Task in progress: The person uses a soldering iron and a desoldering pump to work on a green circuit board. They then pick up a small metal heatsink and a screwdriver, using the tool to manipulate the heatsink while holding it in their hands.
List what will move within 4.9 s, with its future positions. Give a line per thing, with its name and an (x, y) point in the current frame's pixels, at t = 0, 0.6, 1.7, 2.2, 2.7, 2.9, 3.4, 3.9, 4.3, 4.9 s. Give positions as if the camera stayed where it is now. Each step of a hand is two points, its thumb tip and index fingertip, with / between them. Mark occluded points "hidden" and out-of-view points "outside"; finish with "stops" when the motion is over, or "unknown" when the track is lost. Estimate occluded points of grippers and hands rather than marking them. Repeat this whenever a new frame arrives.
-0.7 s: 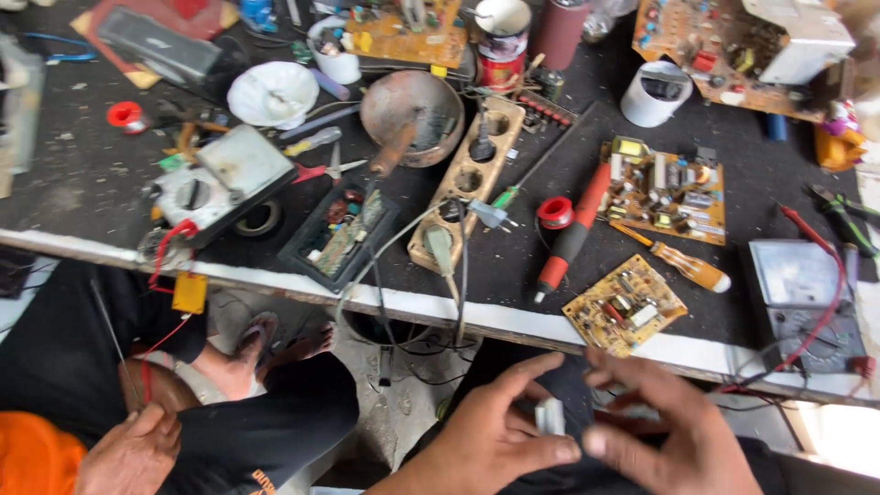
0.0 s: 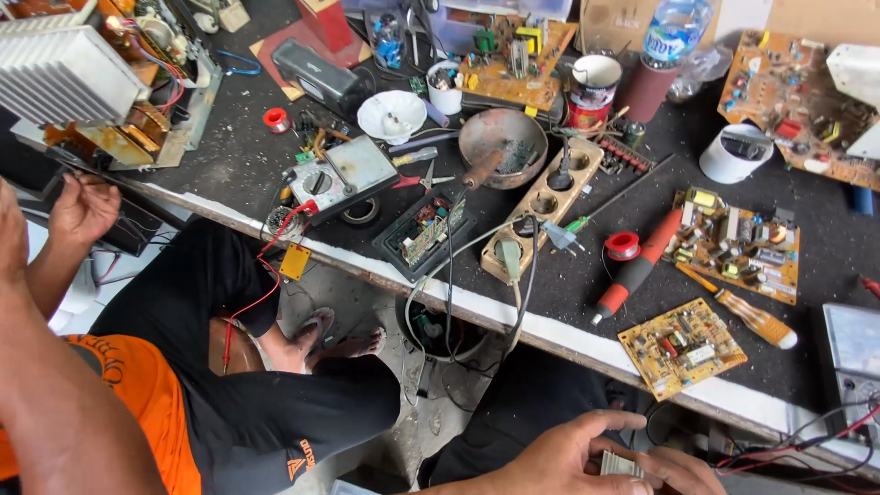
small finned metal heatsink: (622, 467) (646, 465) (626, 485) (628, 488) outside outside outside (661, 466) (649, 473) hidden
screwdriver with clear yellow handle: (404, 159) (404, 159) hidden (428, 105) (622, 335) (693, 426) (789, 494) outside outside outside
left hand: (638, 480)/(647, 421) (629, 471)/(648, 435) (414, 168)/(419, 165) (431, 90)/(420, 84) (586, 328)/(578, 314) (654, 428)/(633, 414) (676, 482)/(694, 469) (670, 479)/(687, 459) (684, 494)/(690, 489) (638, 414)/(648, 429)
right hand: (655, 485)/(644, 456) (661, 494)/(663, 452) outside/(639, 450) (642, 481)/(631, 445) outside/(673, 469) outside/(721, 475) outside/(728, 483) outside outside outside

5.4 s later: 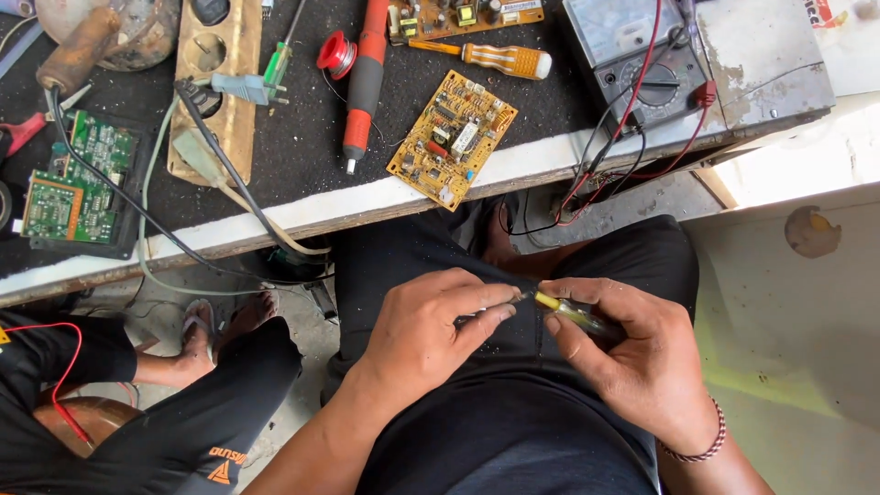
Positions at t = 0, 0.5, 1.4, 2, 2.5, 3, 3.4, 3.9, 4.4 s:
small finned metal heatsink: hidden hidden (398, 260) (471, 291) (474, 260) (457, 270) (459, 273) (462, 275) (453, 300)
screwdriver with clear yellow handle: (555, 305) (550, 316) (535, 320) (542, 304) (539, 303) (515, 311) (515, 312) (515, 316) (506, 326)
left hand: (508, 309)/(515, 290) (501, 317)/(513, 298) (442, 258)/(438, 218) (517, 281)/(529, 278) (457, 246)/(477, 232) (444, 241)/(480, 223) (442, 245)/(489, 234) (445, 253)/(500, 250) (453, 282)/(496, 258)
right hand: (553, 319)/(546, 293) (549, 327)/(536, 305) (549, 340)/(524, 304) (557, 324)/(531, 290) (551, 325)/(535, 289) (525, 338)/(506, 295) (523, 336)/(504, 295) (528, 335)/(500, 303) (517, 340)/(491, 316)

